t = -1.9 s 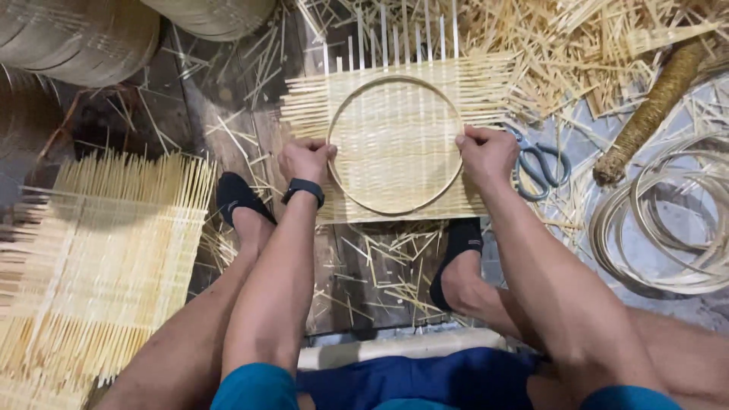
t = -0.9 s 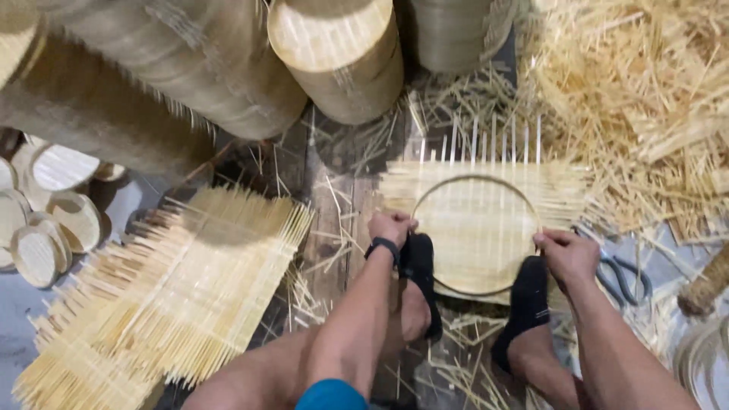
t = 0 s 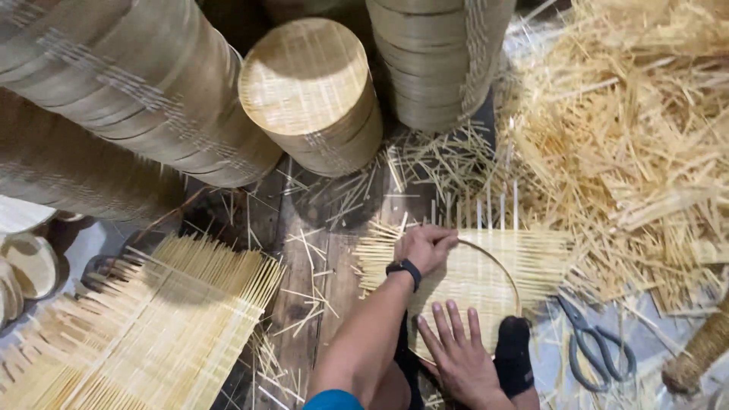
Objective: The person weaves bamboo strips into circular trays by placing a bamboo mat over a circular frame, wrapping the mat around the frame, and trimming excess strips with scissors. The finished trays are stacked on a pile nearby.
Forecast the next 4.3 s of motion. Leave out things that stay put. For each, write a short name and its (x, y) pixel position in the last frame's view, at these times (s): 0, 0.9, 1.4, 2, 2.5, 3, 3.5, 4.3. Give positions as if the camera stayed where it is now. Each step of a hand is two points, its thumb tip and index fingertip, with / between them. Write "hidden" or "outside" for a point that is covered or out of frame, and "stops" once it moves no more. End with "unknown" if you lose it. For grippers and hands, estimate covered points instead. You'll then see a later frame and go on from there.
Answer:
woven bamboo mat: (465, 287) (453, 282) (455, 287) (454, 283) (455, 291) (512, 287) (518, 283) (529, 313)
bamboo hoop: (461, 302) (455, 290) (454, 293) (453, 287) (453, 296) (507, 269) (467, 325) (459, 312)
round wooden mold: hidden hidden hidden hidden hidden hidden (470, 326) (462, 313)
scissors: (589, 336) (589, 336) (589, 336) (589, 336) (589, 336) (589, 336) (586, 338) (594, 379)
left hand: (457, 236)/(452, 231) (451, 232)/(454, 225) (456, 220)/(441, 235) (447, 212)/(440, 213) (415, 226)/(408, 242) (496, 272)/(458, 249) (451, 347)/(456, 323) (448, 344)/(496, 309)
right hand: (421, 357)/(419, 313) (466, 244)/(470, 224) (476, 239)/(477, 231) (461, 219)/(461, 223) (439, 225)/(450, 230) (698, 337)/(701, 343) (576, 364)/(606, 353) (579, 386)/(594, 407)

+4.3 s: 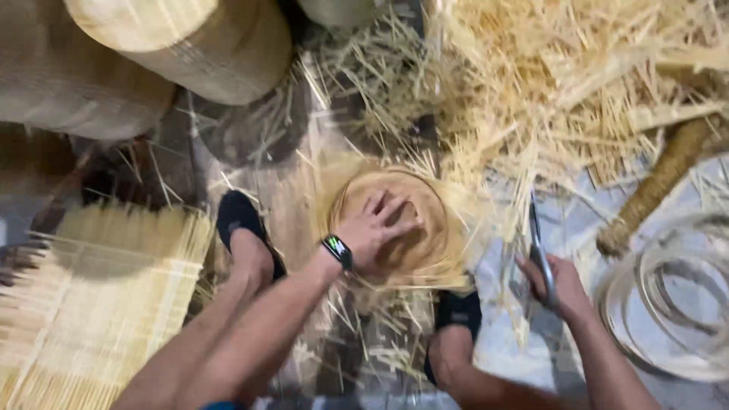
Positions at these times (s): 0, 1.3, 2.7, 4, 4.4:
woven bamboo mat: (444, 211) (426, 286) (348, 246) (381, 187) (384, 186)
bamboo hoop: (390, 224) (400, 227) (409, 244) (400, 248) (399, 248)
round wooden mold: (393, 224) (402, 229) (411, 244) (402, 249) (402, 249)
scissors: (539, 256) (471, 207) (474, 204) (465, 205) (474, 200)
left hand: (385, 256)/(423, 213) (423, 251)/(411, 202) (429, 269)/(400, 202) (396, 273)/(399, 220) (395, 266)/(410, 221)
right hand: (517, 267)/(531, 282) (485, 216)/(500, 206) (490, 221)/(505, 200) (480, 219)/(496, 202) (487, 217)/(490, 208)

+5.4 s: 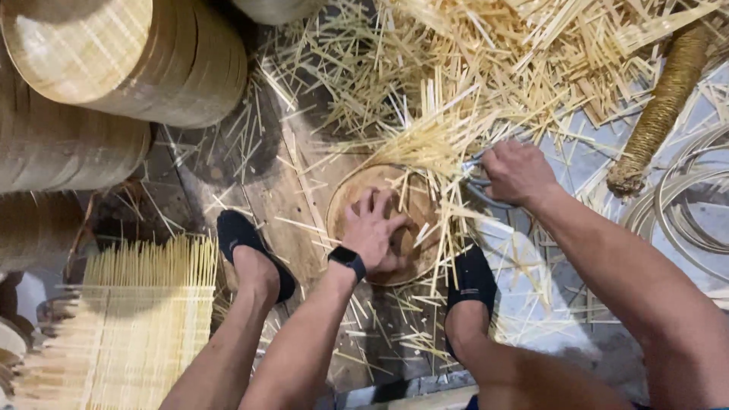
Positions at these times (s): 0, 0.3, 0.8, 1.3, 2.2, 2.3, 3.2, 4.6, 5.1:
woven bamboo mat: (410, 159) (410, 169) (389, 171) (393, 170) hidden hidden hidden (398, 175) (301, 201)
bamboo hoop: (387, 223) (385, 225) (389, 226) (394, 227) (402, 230) (404, 227) (400, 232) (398, 175) (301, 201)
round wooden mold: (390, 223) (384, 226) (390, 225) (397, 223) (414, 224) (415, 223) (398, 238) (414, 220) (411, 225)
scissors: (473, 171) (459, 177) (453, 171) (546, 96) (530, 199) stops
left hand: (403, 263)/(407, 222) (415, 242)/(405, 213) (404, 244)/(378, 189) (410, 248)/(395, 194) (414, 169)/(403, 167) (412, 164)/(400, 163) (342, 216)/(326, 214) (372, 220)/(361, 191) (211, 201)/(242, 200)
right hand: (491, 180)/(495, 164) (475, 179)/(485, 170) (483, 178)/(489, 168) (538, 103)/(530, 108) (449, 213)/(456, 214) (450, 214)/(458, 215) (456, 229)/(456, 232) (409, 223)/(443, 167) (465, 216)/(435, 224)

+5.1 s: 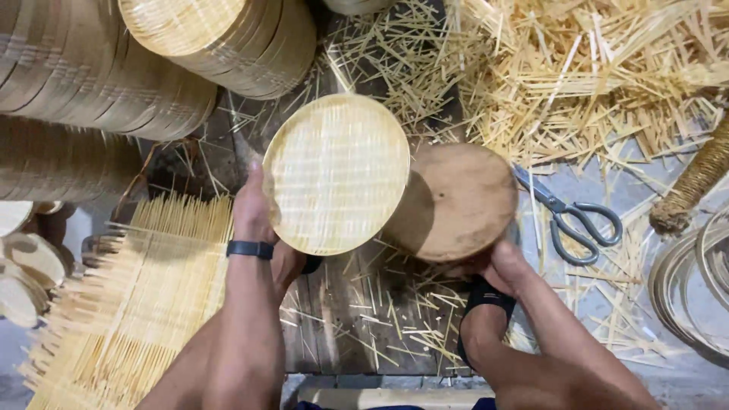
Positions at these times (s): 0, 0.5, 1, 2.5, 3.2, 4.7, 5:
woven bamboo mat: (336, 174) (395, 197) (412, 190) (428, 229) (423, 190) outside outside
bamboo hoop: (336, 174) (395, 197) (412, 190) (428, 229) (423, 190) outside outside
round wooden mold: (452, 202) (467, 182) (424, 183) stops
scissors: (566, 214) (566, 214) (566, 214) (513, 187) (577, 169) stops
left hand: (254, 159)/(281, 164) (326, 159)/(334, 159) (344, 162)/(352, 157) (395, 168)/(397, 160) (402, 265)/(419, 242) (200, 32)/(201, 7) (206, 33)/(206, 11)
right hand: (494, 215)/(460, 221) (465, 244)/(468, 237) (464, 252)/(470, 248) (534, 200)/(553, 187) (480, 263)/(486, 248) (484, 263)/(494, 253) (484, 259)/(493, 249)

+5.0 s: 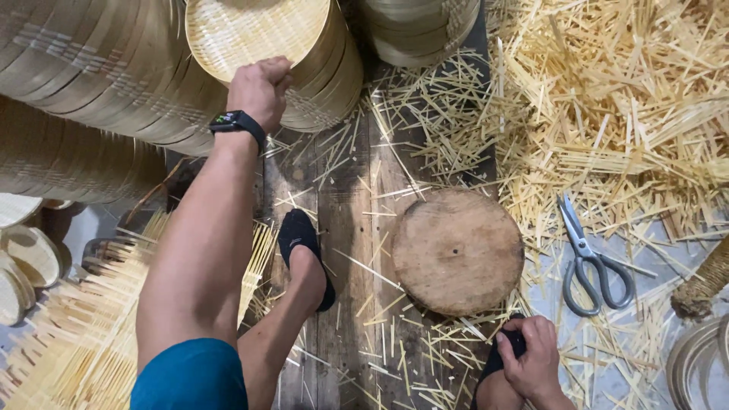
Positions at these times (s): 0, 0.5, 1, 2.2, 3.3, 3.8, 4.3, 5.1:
woven bamboo mat: (257, 23) (243, 54) stops
bamboo hoop: (257, 23) (243, 54) stops
round wooden mold: (457, 251) (457, 251) (461, 270) outside outside stops
woven bamboo mat: (125, 319) (148, 330) (167, 302) outside (431, 243) (445, 253) (443, 260) (447, 248)
left hand: (285, 82)/(291, 64) (292, 307)/(283, 286) (190, 330)/(191, 336) outside (438, 343)/(439, 307) (413, 287)/(383, 258) (413, 292)/(382, 259) (435, 331)/(450, 279)
right hand: (500, 336)/(511, 327) (504, 334)/(513, 326) (504, 301)/(490, 304) outside (535, 291)/(529, 286) (488, 301)/(522, 272) (488, 300)/(518, 271) (496, 297)/(520, 269)

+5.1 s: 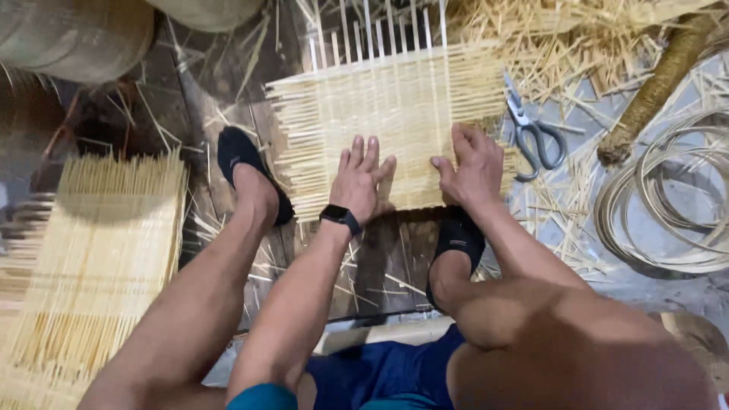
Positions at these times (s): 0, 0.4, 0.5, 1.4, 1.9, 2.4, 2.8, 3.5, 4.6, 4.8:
woven bamboo mat: (387, 131) (390, 132) (400, 117) (307, 211) stops
bamboo hoop: hidden hidden hidden (440, 88) (443, 208) (469, 266) (465, 257) (483, 248) (408, 156) (396, 150)
left hand: (389, 209)/(393, 157) (385, 208)/(390, 158) (393, 203)/(398, 158) (342, 68)/(393, 80) (334, 134)/(372, 177) (381, 101)/(398, 184) (365, 87)/(411, 180) (357, 90)/(378, 168) (305, 79)/(297, 116) (297, 82)/(298, 117)
right hand: (436, 161)/(453, 128) (432, 161)/(453, 129) (464, 157)/(488, 128) (499, 218)/(497, 177) (403, 103)/(406, 58) (405, 188)/(431, 154) (414, 179)/(411, 160) (387, 158)/(397, 154) (522, 76)/(509, 108) (503, 72)/(480, 102)

